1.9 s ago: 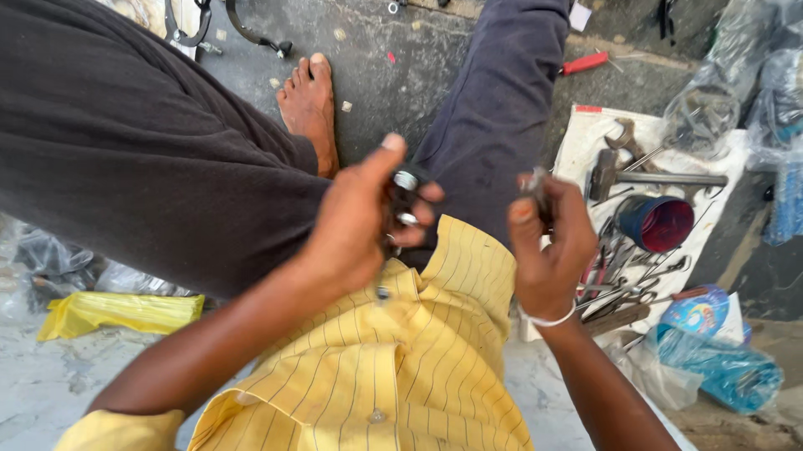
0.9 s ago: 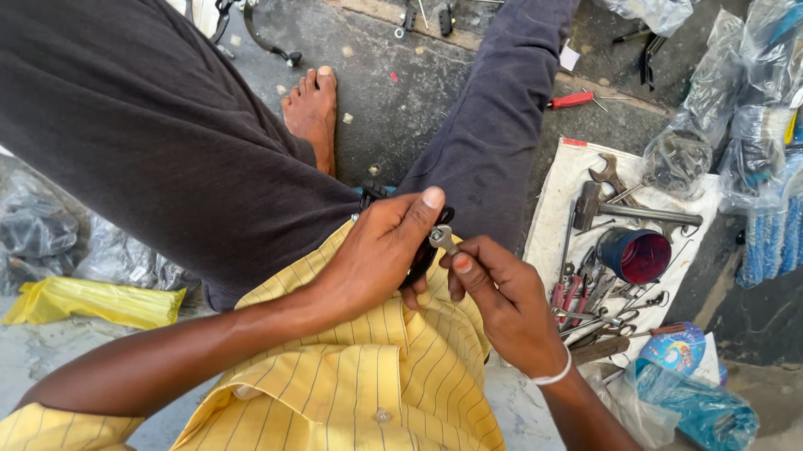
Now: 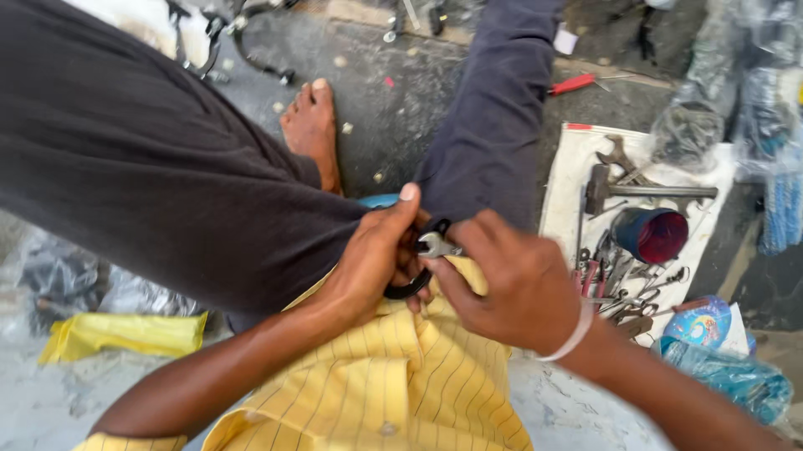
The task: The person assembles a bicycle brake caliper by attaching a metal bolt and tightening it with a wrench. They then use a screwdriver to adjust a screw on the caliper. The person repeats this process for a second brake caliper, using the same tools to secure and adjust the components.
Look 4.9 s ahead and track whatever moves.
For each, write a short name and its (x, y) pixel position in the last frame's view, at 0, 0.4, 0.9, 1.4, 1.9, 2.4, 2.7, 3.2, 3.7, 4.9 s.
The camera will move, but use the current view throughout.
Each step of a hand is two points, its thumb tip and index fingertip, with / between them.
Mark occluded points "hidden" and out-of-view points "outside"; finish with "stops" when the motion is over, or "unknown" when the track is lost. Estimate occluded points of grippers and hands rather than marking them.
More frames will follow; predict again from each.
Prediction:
black brake caliper: (418, 257) (423, 254) (428, 249) (426, 251) (432, 252) (435, 252) (440, 254) (437, 258) (442, 256) (438, 262)
small silver wrench: (445, 247) (457, 218) (451, 243) (476, 222) (523, 160) (493, 187) (486, 235) (466, 228) (489, 237) (469, 244)
left hand: (408, 185)/(433, 234) (400, 191)/(439, 217) (443, 188)/(466, 222) (427, 205)/(455, 227) (431, 205)/(464, 220) (436, 209)/(462, 236) (441, 210)/(471, 224) (439, 206)/(465, 235) (446, 209)/(468, 230) (440, 206)/(454, 259)
right hand: (431, 247)/(445, 215) (462, 227)/(460, 208) (457, 240)/(456, 223) (453, 225)/(470, 223) (547, 182)/(526, 161) (516, 233)/(466, 212) (496, 235)/(495, 225) (504, 237)/(483, 219) (473, 238)/(500, 214) (471, 248)/(483, 238)

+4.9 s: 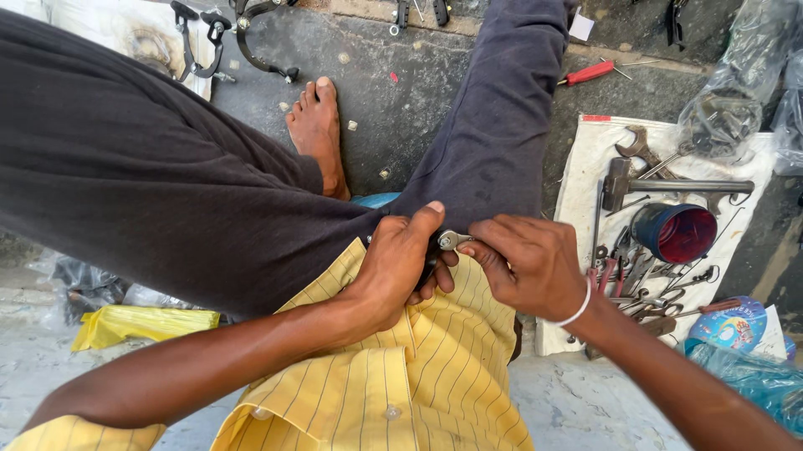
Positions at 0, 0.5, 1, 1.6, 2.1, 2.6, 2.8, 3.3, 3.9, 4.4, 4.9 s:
black brake caliper: (430, 257) (382, 252) outside outside outside outside outside hidden hidden hidden hidden
small silver wrench: (464, 241) (531, 151) (598, 61) hidden hidden hidden hidden hidden (448, 158) (420, 193) (419, 181)
black brake caliper: (419, 13) (419, 13) (419, 13) (419, 13) (419, 13) outside outside (280, 53) (224, 83) (222, 100) (319, 155)
black brake caliper: (201, 48) (201, 48) (201, 48) (201, 48) (93, 79) outside outside hidden hidden hidden hidden
black brake caliper: (253, 35) (253, 35) (253, 35) (253, 35) (58, 59) outside outside hidden hidden hidden hidden
short brake cable piece: hidden hidden hidden hidden hidden hidden hidden (435, 82) (375, 85) (389, 111) (403, 127)
left hand: (436, 201)/(449, 255) (429, 289)/(395, 281) outside (220, 64)/(155, 26) (72, 96)/(60, 78) (82, 68)/(41, 35) (101, 36)/outside (302, 85)/(385, 67) (316, 154)/(366, 116) (316, 162)/(371, 132) (386, 164)/(402, 188)
right hand: (466, 245)/(479, 235) (577, 188)/(579, 193) (594, 91)/(579, 104) (502, 124)/(506, 121) (496, 89)/(510, 64) outside outside (446, 137)/(432, 149) (453, 163)/(439, 162) (424, 179)/(407, 197) (463, 203)/(457, 194)

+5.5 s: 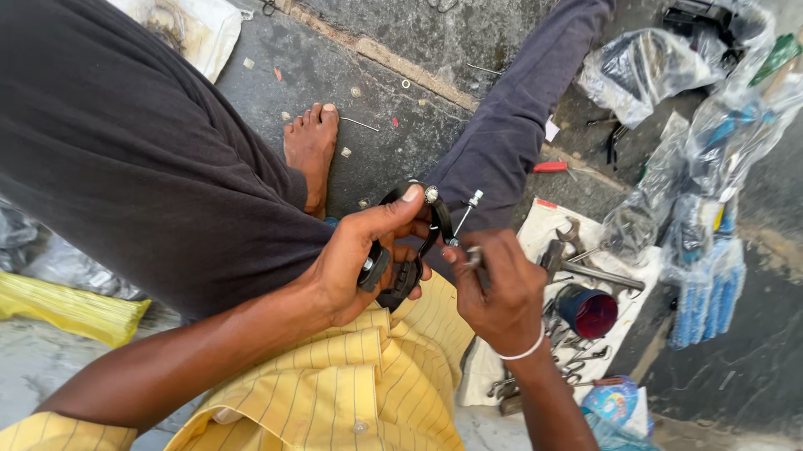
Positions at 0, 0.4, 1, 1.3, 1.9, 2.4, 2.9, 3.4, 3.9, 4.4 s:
small silver wrench: (477, 261) (491, 260) (508, 226) (493, 224) (539, 185) (474, 297) (464, 255) (502, 244) (543, 232) (512, 247)
black brake caliper: (424, 219) (422, 221) (411, 224) (409, 229) (413, 241) (422, 230) (432, 248) (440, 246) (444, 254) (449, 255)
short brake cable piece: (462, 222) (456, 222) (445, 220) (445, 226) hidden hidden hidden hidden hidden hidden
left hand: (410, 186)/(440, 227) (414, 186)/(437, 229) (424, 230)/(430, 233) (424, 247)/(427, 243) (421, 269)/(422, 251) (429, 280)/(437, 212) (444, 301)/(444, 216) (450, 305)/(446, 218) (445, 313)/(447, 223) (451, 320)/(446, 225)
right hand: (456, 252)/(465, 242) (458, 253)/(469, 234) (473, 232)/(483, 205) (448, 228)/(469, 198) (578, 167)/(554, 171) (460, 266)/(468, 230) (446, 248)/(436, 243) (456, 263)/(465, 243) (505, 237)/(503, 221) (499, 230)/(500, 210)

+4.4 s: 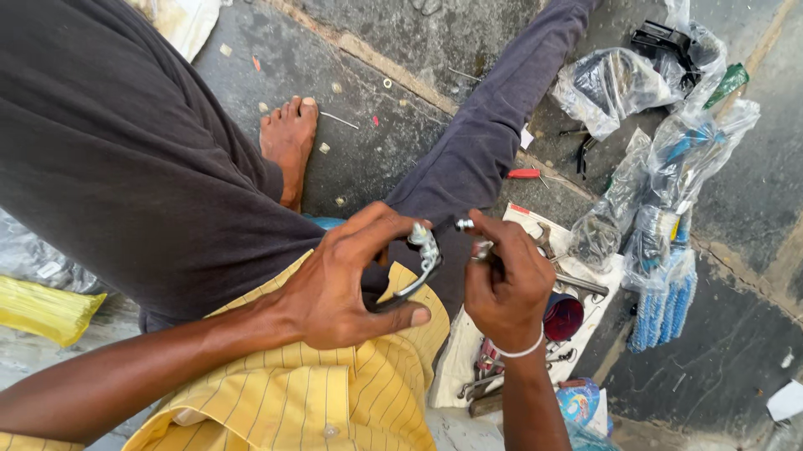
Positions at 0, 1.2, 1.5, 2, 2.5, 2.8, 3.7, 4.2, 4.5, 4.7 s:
small silver wrench: (484, 252) (501, 235) (511, 253) (502, 243) (493, 232) (514, 244) hidden hidden hidden hidden
black brake caliper: (424, 257) (434, 272) (435, 273) (429, 272) (426, 258) (426, 230) (387, 180) (413, 252) (419, 256) (421, 248)
red-handled screwdriver: (528, 173) (528, 173) (528, 173) (528, 173) (528, 173) (528, 173) (490, 217) (470, 239) (492, 284) (492, 283)
left hand: (423, 322)/(422, 227) (428, 331)/(434, 234) (427, 335)/(436, 235) (425, 333)/(434, 235) (426, 326)/(433, 226) (422, 261)/(429, 211) (369, 146)/(386, 169) (416, 216)/(425, 221) (393, 224)/(408, 226) (383, 222)/(392, 217)
right hand: (473, 235)/(474, 215) (476, 218)/(483, 250) (478, 225)/(485, 235) (485, 217)/(483, 243) (472, 213)/(470, 229) (467, 220)/(474, 218) (513, 186)/(521, 176) (460, 245)/(431, 242) (461, 281)/(441, 268) (464, 295)/(446, 269)

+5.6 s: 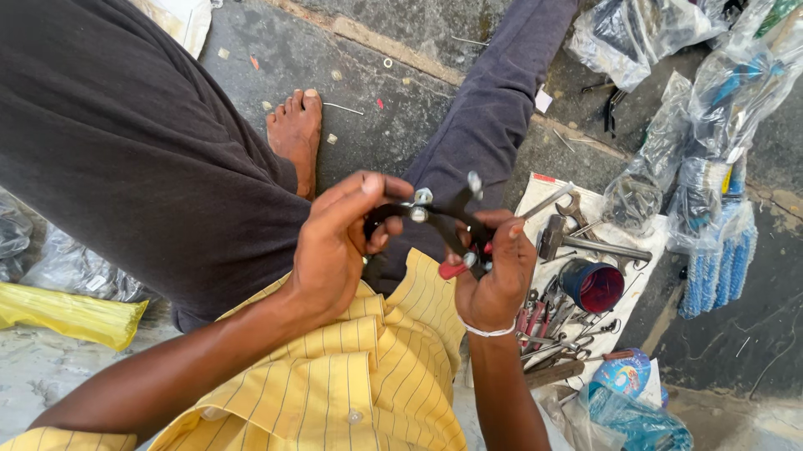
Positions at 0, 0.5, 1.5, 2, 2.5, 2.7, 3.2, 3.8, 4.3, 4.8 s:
black brake caliper: (427, 217) (411, 213) (386, 217) (386, 193) (379, 177) (373, 171) (363, 167) (354, 155) stops
red-handled screwdriver: (483, 244) (495, 232) (438, 147) (488, 170) (399, 267) (381, 249) (392, 259) (381, 239) (374, 258) (361, 232)
left hand: (377, 188)/(402, 197) (381, 168)/(385, 212) (370, 170)/(349, 209) (362, 153)/(356, 194) (350, 143)/(353, 181) (345, 140)/(349, 176) (333, 132)/(337, 164) (324, 126)/(328, 162) (321, 121)/(326, 152) (321, 123)/(327, 153)
right hand: (521, 227)/(475, 229) (500, 209)/(494, 193) (426, 146)/(419, 170) (475, 184)/(475, 170) (394, 285)/(405, 261) (383, 285)/(393, 255) (382, 271)/(378, 265) (371, 265)/(386, 255) (380, 269)/(367, 274) (360, 280)/(374, 258)

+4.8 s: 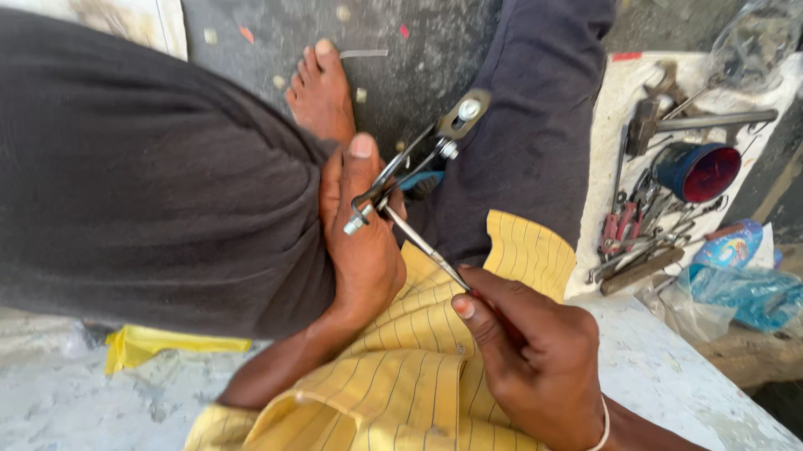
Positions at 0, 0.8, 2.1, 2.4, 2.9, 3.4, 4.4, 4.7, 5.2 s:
small silver wrench: hidden hidden (566, 236) (543, 246) (656, 222) (538, 275) (592, 232) (563, 250) (559, 257)
black brake caliper: (408, 165) (455, 147) (550, 227) (526, 243) (509, 266) (511, 285) (512, 286) (512, 281) (518, 289)
red-handled screwdriver: (464, 286) (574, 165) hidden hidden hidden hidden hidden hidden hidden
left hand: (357, 144)/(377, 175) (406, 145)/(430, 160) (545, 256)/(554, 167) (538, 279)/(528, 186) (514, 296)/(541, 244) (538, 291)/(544, 247) (520, 218)/(528, 252) (505, 214)/(527, 235) (514, 220)/(529, 225)
right hand: (466, 307)/(472, 277) (586, 141)/(573, 140) (579, 253)/(555, 243) (547, 258)/(545, 263) (607, 273)/(595, 248) (577, 263)/(552, 249) (554, 246)/(567, 232) (555, 248)/(564, 241) (552, 248)/(562, 243)

